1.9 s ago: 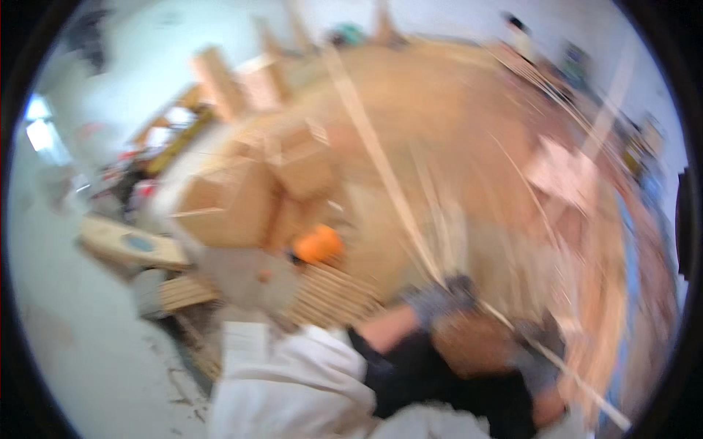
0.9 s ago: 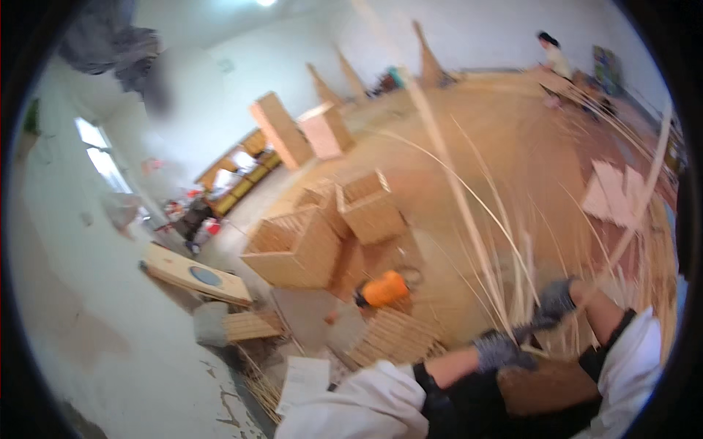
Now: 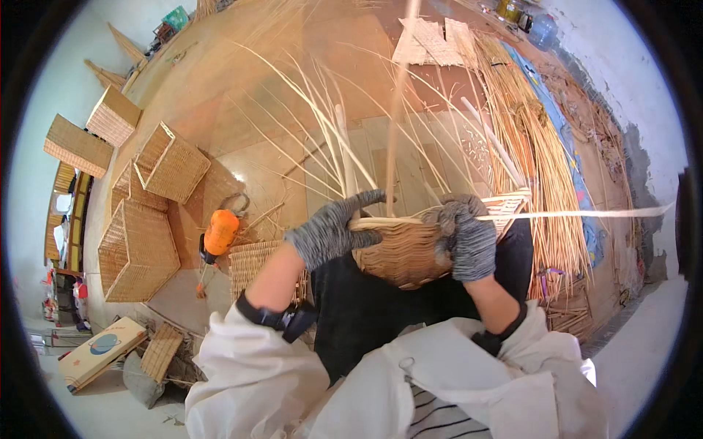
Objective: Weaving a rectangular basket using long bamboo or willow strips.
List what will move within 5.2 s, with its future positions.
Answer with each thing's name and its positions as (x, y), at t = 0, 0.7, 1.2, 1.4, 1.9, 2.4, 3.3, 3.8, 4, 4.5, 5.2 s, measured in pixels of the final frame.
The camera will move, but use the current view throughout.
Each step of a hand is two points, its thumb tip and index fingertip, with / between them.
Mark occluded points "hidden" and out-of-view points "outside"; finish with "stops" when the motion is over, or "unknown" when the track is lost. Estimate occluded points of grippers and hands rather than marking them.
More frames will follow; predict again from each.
partly woven rectangular basket: (406, 250) (423, 248) (435, 241) (436, 243) (424, 235) (440, 242) (464, 234) (448, 246) (432, 248) (426, 257) (386, 255)
long willow weaving strip: (549, 214) (540, 233) (437, 199) (342, 101) (353, 124) (371, 154) (371, 154) (366, 106) (380, 109) (348, 136) (268, 126)
long willow weaving strip: (397, 110) (316, 110) (366, 109) (392, 100) (394, 89) (546, 218) (532, 297) (379, 125) (396, 121) (355, 139) (281, 125)
left hand: (378, 239)/(384, 193) (392, 246)/(387, 229) (408, 229)/(393, 217) (408, 233)/(396, 213) (400, 224)/(412, 191) (390, 258)/(402, 206) (443, 226)/(437, 216) (453, 236)/(443, 228) (414, 245)/(407, 203) (386, 261)/(391, 238) (323, 244)/(328, 229)
right hand: (446, 210)/(448, 202) (471, 224)/(474, 219) (467, 164)/(455, 149) (367, 165)/(364, 161) (385, 167)/(391, 166) (517, 206)/(508, 196) (500, 281)/(488, 276) (391, 164)/(399, 175) (400, 159)/(403, 166) (368, 182)/(390, 192) (518, 295)/(519, 289)

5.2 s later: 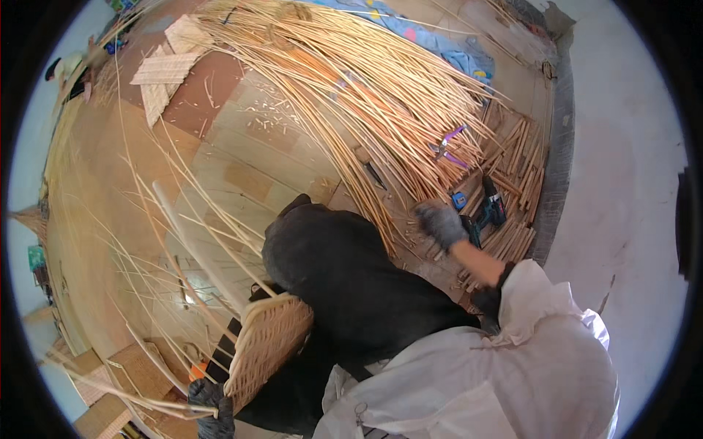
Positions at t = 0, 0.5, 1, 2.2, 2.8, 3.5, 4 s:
partly woven rectangular basket: (267, 346) (279, 373) (275, 328) (258, 343) (257, 343) (261, 349) (265, 346)
long willow weaving strip: (126, 397) (111, 373) (97, 346) (111, 307) (118, 306) (121, 315) (119, 309)
long willow weaving strip: (126, 390) (110, 367) (96, 342) (122, 276) (131, 230) (230, 206) (279, 214)
dark-bladed knife: (371, 170) (389, 155) (406, 141) (255, 329) (267, 323) (280, 347) (289, 322)
left hand: (224, 401)/(214, 390) (199, 397)/(199, 387) (228, 376)/(220, 365) (226, 343)/(215, 339) (227, 343)/(217, 347) (230, 354)/(228, 339) (240, 359)/(228, 334)
right hand: (424, 217)/(419, 210) (356, 160)/(359, 157) (414, 163)/(410, 162) (308, 361)/(271, 341) (287, 357)/(262, 333) (295, 366)/(319, 373) (299, 344)/(327, 359)

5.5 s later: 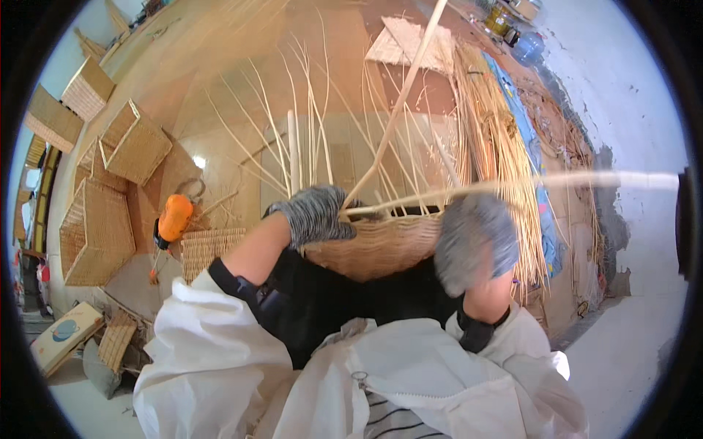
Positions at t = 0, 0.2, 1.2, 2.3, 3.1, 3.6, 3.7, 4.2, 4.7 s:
partly woven rectangular basket: (373, 246) (373, 245) (367, 249) (380, 249) (391, 249) (400, 250) (402, 248) (393, 249) (388, 247)
long willow weaving strip: (398, 110) (395, 95) (404, 116) (351, 117) (345, 145) stops
long willow weaving strip: (516, 182) (515, 168) (500, 223) (452, 121) (412, 201) (375, 159) (378, 158) (375, 168) (375, 168)
left hand: (349, 240)/(363, 219) (343, 236)/(354, 215) (342, 238)/(357, 217) (358, 236)/(358, 190) (377, 253)/(367, 216) (381, 248)/(390, 201) (380, 248)/(388, 203) stops
right hand: (501, 219)/(496, 239) (485, 295)/(481, 290) (421, 227)/(419, 221) (352, 178)/(353, 183) (422, 146)/(415, 145) (381, 181)/(384, 185) (388, 178)/(388, 175) (454, 239)/(438, 222) (434, 191)/(393, 177)

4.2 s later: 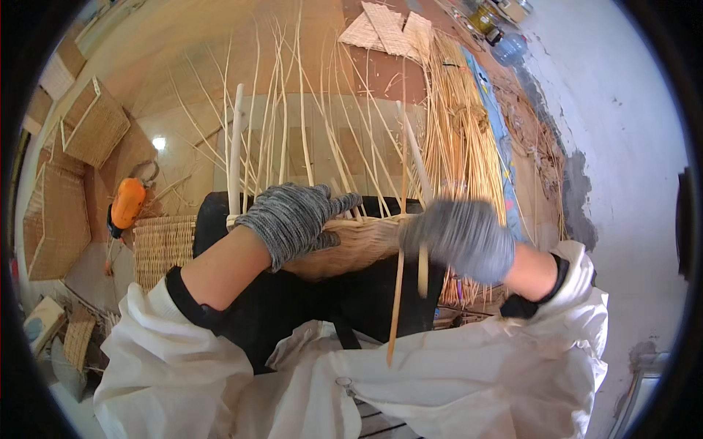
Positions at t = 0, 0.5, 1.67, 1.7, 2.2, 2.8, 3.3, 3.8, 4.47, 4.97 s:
partly woven rectangular basket: (351, 247) (346, 244) (354, 244) (355, 244) (341, 250) (334, 249) (338, 248) (332, 246) (329, 252) (339, 245)
left hand: (335, 240)/(347, 196) (334, 239)/(346, 193) (333, 231)/(324, 207) (334, 232)/(323, 210) (335, 235)/(344, 204) (341, 239)/(358, 202) (340, 238)/(355, 203) (338, 231)/(347, 200) (340, 244)/(360, 206) (334, 247)/(355, 199)
right hand: (422, 241)/(404, 220) (402, 184)/(356, 165) (375, 184)/(364, 182) (375, 185)/(364, 184) (371, 204)/(358, 197) (366, 198)/(356, 195) (369, 180)/(361, 182) (369, 179)/(364, 175) (354, 217)/(356, 203) (333, 143)/(367, 99)

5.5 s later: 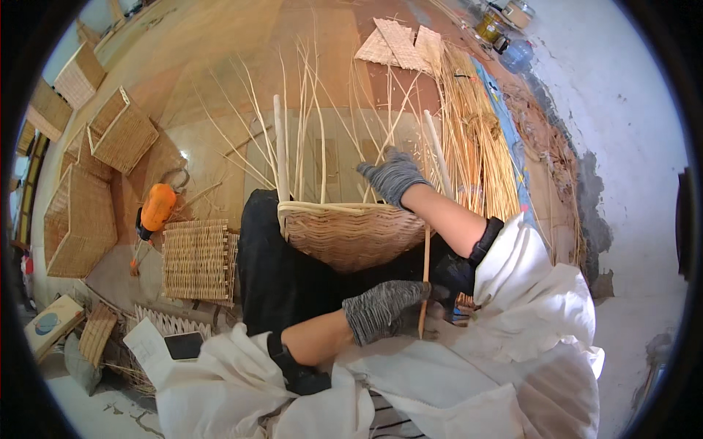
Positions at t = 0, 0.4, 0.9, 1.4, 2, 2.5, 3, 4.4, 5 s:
partly woven rectangular basket: (354, 234) (350, 234) (367, 233) (373, 230) (366, 232) (358, 231) (360, 234) (355, 237) (343, 238)
left hand: (428, 288)/(438, 297) (378, 284)/(382, 281) (337, 186)/(351, 161) (360, 187)/(368, 150) (351, 183)/(334, 159) (301, 185)/(288, 172) (305, 188)/(289, 172) (302, 122)/(299, 122) (317, 138)/(326, 135)
right hand: (365, 165)/(384, 155) (367, 173)/(375, 152) (391, 195)/(384, 186) (384, 195)/(378, 188) (367, 176)/(359, 176) (370, 171)/(366, 176) (346, 185)/(353, 151) (415, 227)/(419, 201) (356, 233)/(375, 221)

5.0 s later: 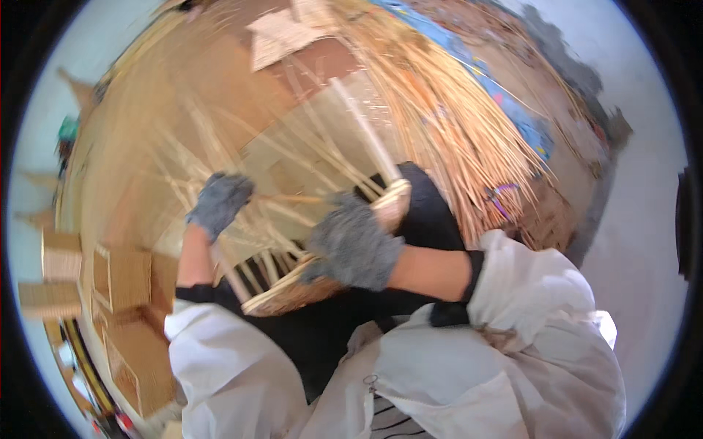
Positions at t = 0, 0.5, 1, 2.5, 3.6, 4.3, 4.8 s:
partly woven rectangular basket: (324, 263) (294, 284) (306, 285) (312, 226) (309, 237) (296, 222) (277, 234)
awl with thick wooden handle: hidden hidden hidden hidden (269, 140) (308, 32) (377, 122)
left hand: (243, 198)/(249, 188) (205, 204)/(203, 214) (217, 191)/(211, 202) (139, 184)/(142, 206) (145, 206)/(145, 219) (141, 215)/(142, 207) (144, 208)/(159, 202)
right hand: (313, 272)/(326, 247) (466, 212)/(465, 211) (468, 227)/(477, 224) (442, 55)/(432, 36) (407, 12)/outside (428, 14)/outside (391, 149)/(385, 156)

